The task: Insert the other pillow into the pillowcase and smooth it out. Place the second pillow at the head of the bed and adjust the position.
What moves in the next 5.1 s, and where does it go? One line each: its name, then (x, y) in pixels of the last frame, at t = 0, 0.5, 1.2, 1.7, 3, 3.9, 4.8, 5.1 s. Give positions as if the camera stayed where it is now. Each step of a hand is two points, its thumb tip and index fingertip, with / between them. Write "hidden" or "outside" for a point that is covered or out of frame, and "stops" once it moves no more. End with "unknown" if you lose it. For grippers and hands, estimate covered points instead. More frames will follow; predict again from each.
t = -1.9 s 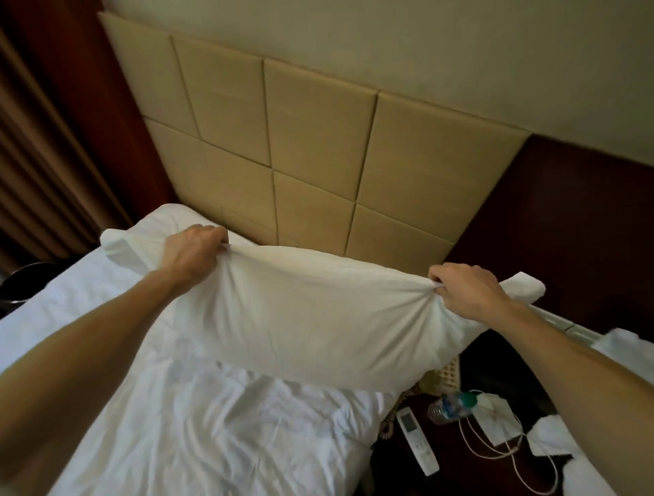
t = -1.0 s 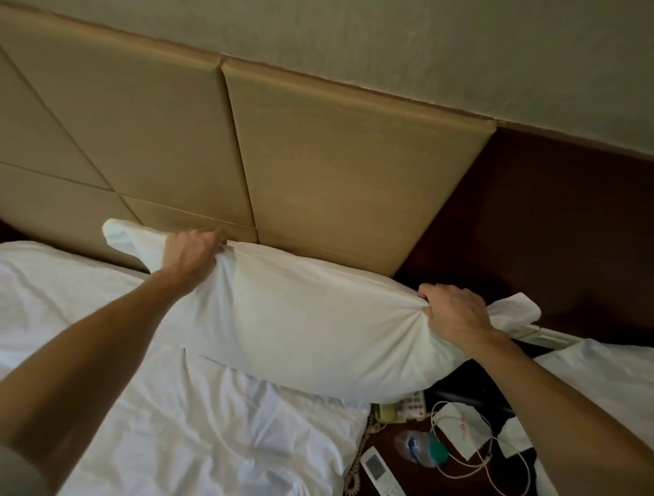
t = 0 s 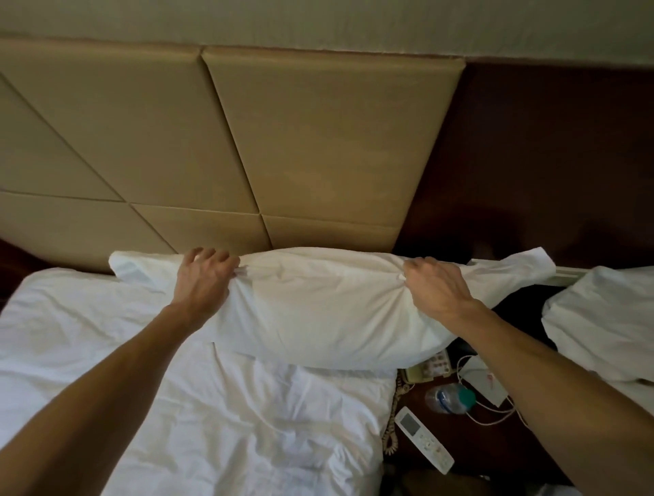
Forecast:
white pillow: (325, 307) (325, 305) (340, 306) (334, 307) (223, 376) stops
left hand: (218, 278)/(227, 273) (199, 278)/(206, 271) (249, 250)/(250, 244) (244, 248)/(246, 245) (259, 303)/(261, 265) outside outside unknown
right hand: (426, 282)/(414, 277) (467, 273)/(450, 262) (457, 263)/(443, 255) (448, 268)/(440, 269) (412, 279)/(392, 268) outside/(272, 467) outside outside

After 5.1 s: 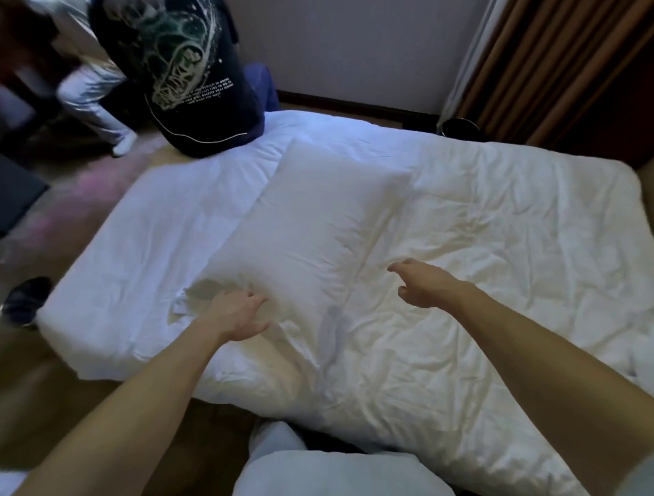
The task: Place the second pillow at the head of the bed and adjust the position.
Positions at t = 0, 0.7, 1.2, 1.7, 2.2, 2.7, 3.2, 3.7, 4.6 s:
white pillow: (298, 245) (298, 245) (298, 245) (308, 240) (311, 226) (361, 225) (374, 284) (384, 286) (348, 311)
left hand: (272, 319)/(267, 295) (247, 263)/(245, 247) (281, 245)/(268, 224) (285, 239)/(256, 219) (281, 216)/(255, 220) (313, 148)/(317, 142) (326, 192)/(331, 188) (326, 182)/(327, 180) (253, 231)/(256, 227)
right hand: (406, 284)/(390, 264) (347, 282)/(349, 275) (370, 262)/(377, 262) (330, 253)/(335, 276) (334, 224)/(337, 232) (365, 172)/(376, 176) (403, 282)/(416, 291) (446, 284)/(452, 294) (329, 267)/(345, 261)

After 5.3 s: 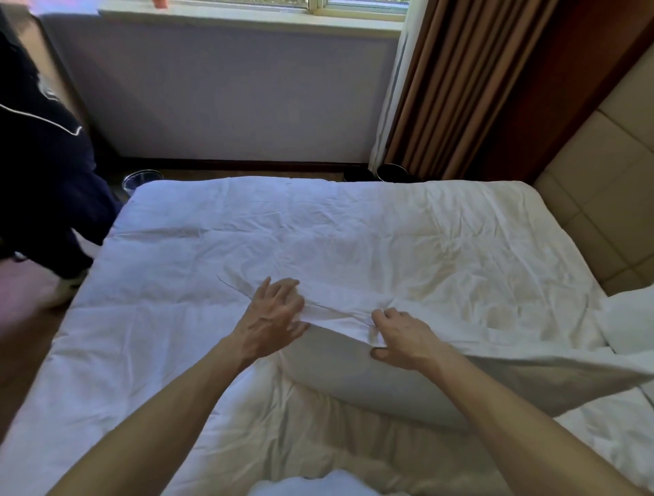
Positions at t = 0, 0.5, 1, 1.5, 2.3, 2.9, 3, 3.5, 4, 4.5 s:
white pillow: (393, 373) (389, 369) (388, 366) (412, 365) (457, 366) (484, 370) (483, 373) (444, 367) (408, 356) (392, 350)
left hand: (301, 321)/(292, 308) (249, 301)/(246, 286) (286, 305)/(286, 285) (399, 324)/(398, 318) (552, 369)/(532, 343) (561, 364)/(536, 357) (564, 368)/(539, 359) (451, 334)/(448, 325) (341, 299)/(346, 293) (309, 317)/(317, 312)
right hand: (371, 351)/(376, 323) (370, 326)/(380, 324) (372, 325)/(381, 320) (458, 334)/(465, 329) (642, 383)/(647, 382) outside/(643, 358) (624, 367)/(601, 347) (556, 356)/(544, 350) (436, 329)/(434, 321) (424, 331)/(419, 325)

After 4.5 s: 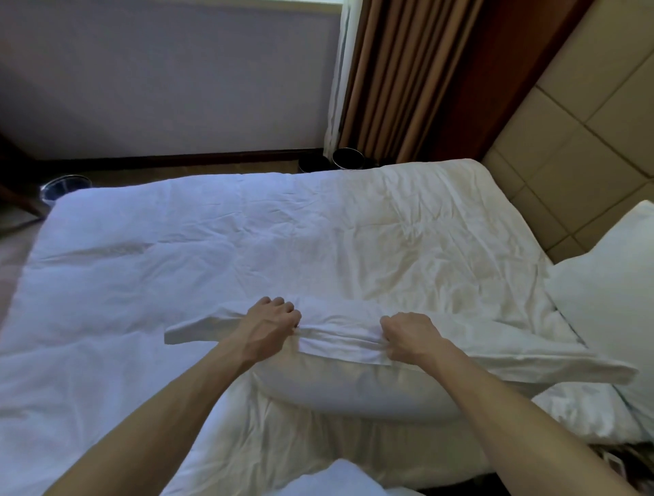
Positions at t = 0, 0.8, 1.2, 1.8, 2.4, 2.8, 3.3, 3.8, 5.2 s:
white pillow: (368, 363) (375, 360) (375, 365) (376, 362) (416, 350) (443, 315) (461, 249) (426, 240) (498, 209)
left hand: (278, 340)/(285, 333) (306, 339)/(308, 324) (305, 343)/(312, 334) (307, 321)/(316, 319) (364, 296)/(369, 291) (412, 244)/(416, 242) (431, 174)/(434, 175) (403, 179)/(406, 176) (485, 125)/(485, 125)
right hand: (398, 338)/(393, 332) (458, 343)/(451, 332) (455, 347)/(450, 341) (471, 343)/(461, 325) (509, 299)/(504, 302) (549, 269)/(548, 272) (562, 221)/(555, 222) (518, 220)/(511, 215) (573, 189)/(587, 190)

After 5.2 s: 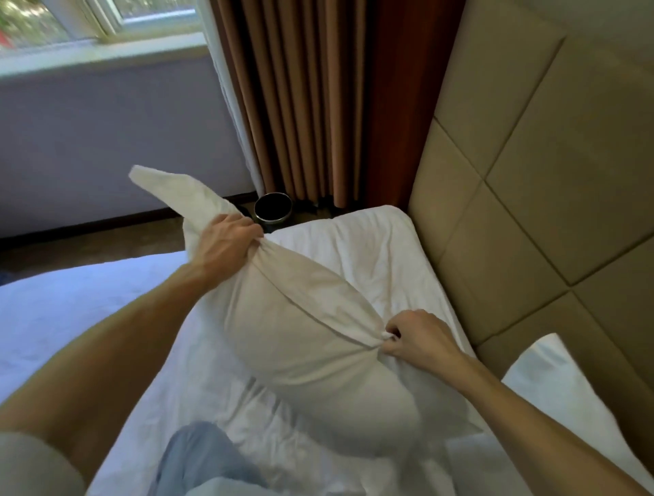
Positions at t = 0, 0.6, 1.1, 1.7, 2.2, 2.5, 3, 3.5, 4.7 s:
white pillow: (322, 343) (390, 272) (421, 263) (425, 254) (425, 254) (425, 254) (433, 260) (435, 253) (411, 242)
left hand: (250, 241)/(257, 237) (373, 165)/(376, 168) (425, 174)/(431, 176) (413, 231)/(425, 224) (438, 288)/(451, 288) (452, 325)/(462, 324) (465, 333)/(495, 316) (463, 336)/(492, 323) (395, 188)/(387, 176)
right hand: (388, 343)/(408, 347) (454, 269)/(456, 277) (501, 279)/(499, 278) (463, 310)/(476, 301) (527, 373)/(558, 376) (543, 381)/(569, 358) (562, 433)/(578, 398) (515, 372)/(523, 353) (419, 189)/(424, 180)

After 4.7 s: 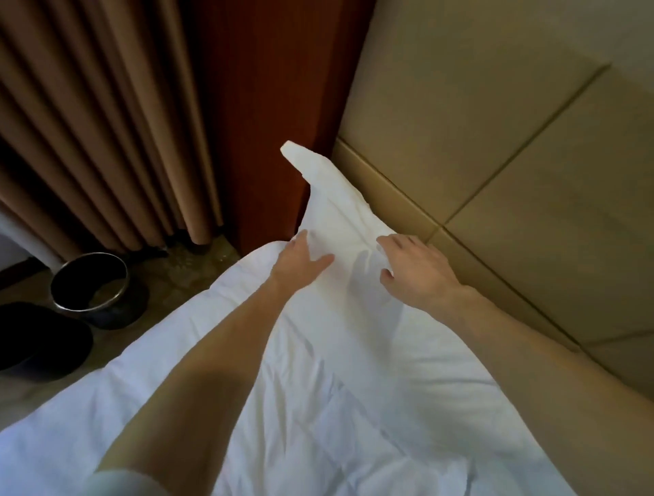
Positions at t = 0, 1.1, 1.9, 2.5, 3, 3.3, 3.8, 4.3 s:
white pillow: (383, 327) (375, 314) (407, 324) (574, 446) (551, 419) (536, 410) (554, 424) (557, 416)
left hand: (334, 256)/(306, 232) (324, 256)/(323, 242) (490, 370)/(490, 337) outside outside/(615, 458) (571, 470)/(581, 425) (601, 440)/(587, 418) (626, 472)/(614, 449)
right hand: (388, 267)/(384, 246) (369, 202)/(367, 209) (542, 406)/(523, 399) outside (626, 466)/(612, 434) (653, 485)/(648, 488) outside outside

